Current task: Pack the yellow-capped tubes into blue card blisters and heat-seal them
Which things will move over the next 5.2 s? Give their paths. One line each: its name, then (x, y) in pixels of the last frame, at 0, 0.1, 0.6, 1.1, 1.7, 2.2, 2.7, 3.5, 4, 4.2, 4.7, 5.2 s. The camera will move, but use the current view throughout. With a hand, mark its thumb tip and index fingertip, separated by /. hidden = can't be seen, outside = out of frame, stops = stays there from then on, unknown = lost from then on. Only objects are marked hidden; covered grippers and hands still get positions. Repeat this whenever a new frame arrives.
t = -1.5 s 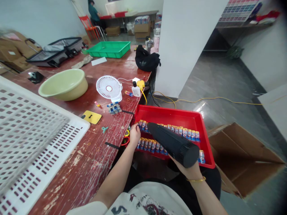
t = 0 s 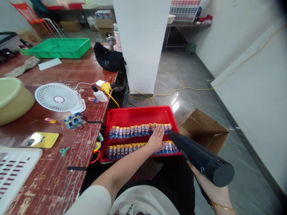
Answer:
black heat gun: (203, 159) (206, 159) (190, 154) (184, 152) (180, 152) hidden hidden (170, 150) (164, 150) (166, 152) (150, 149) (173, 157)
left hand: (169, 144)/(164, 129) (170, 144)/(165, 130) (149, 141)/(141, 128) (148, 144)/(138, 131) (145, 141)/(136, 129) (155, 143)/(149, 130) (151, 142)/(145, 129) (133, 142)/(123, 133) (135, 143)/(125, 132) (132, 145)/(122, 135) (112, 141)/(115, 139) (110, 121)/(117, 121)
right hand: (189, 162)/(196, 153) (192, 161)/(198, 152) (181, 160)/(185, 150) (176, 158)/(179, 148) (169, 159)/(173, 147) unknown

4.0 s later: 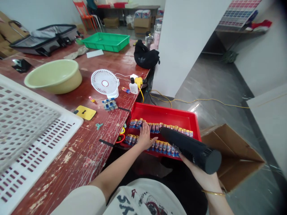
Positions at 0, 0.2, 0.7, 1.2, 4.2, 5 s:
black heat gun: (192, 150) (194, 152) (178, 145) (201, 159) (236, 169) hidden
left hand: (156, 137)/(148, 124) (153, 138)/(145, 126) (136, 129)/(137, 128) (138, 111)/(143, 112) (158, 115)/(162, 114) (169, 120)/(171, 122)
right hand: (182, 155)/(189, 142) (183, 155)/(190, 143) (171, 151)/(177, 139) (190, 163)/(194, 150) (219, 171)/(224, 161) unknown

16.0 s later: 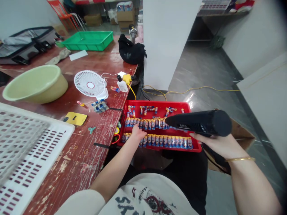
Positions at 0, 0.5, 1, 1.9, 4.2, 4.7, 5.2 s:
black heat gun: (200, 122) (196, 113) (201, 113) hidden (201, 97) (206, 98) (230, 97)
right hand: (194, 133)/(195, 125) (186, 123)/(189, 117) (191, 123)/(194, 116) unknown

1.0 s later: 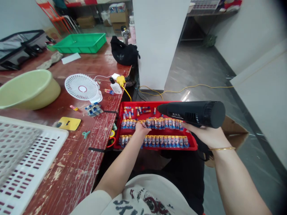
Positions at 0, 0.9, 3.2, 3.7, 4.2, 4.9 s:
black heat gun: (193, 113) hidden (193, 97) (198, 98) (220, 95) (257, 118)

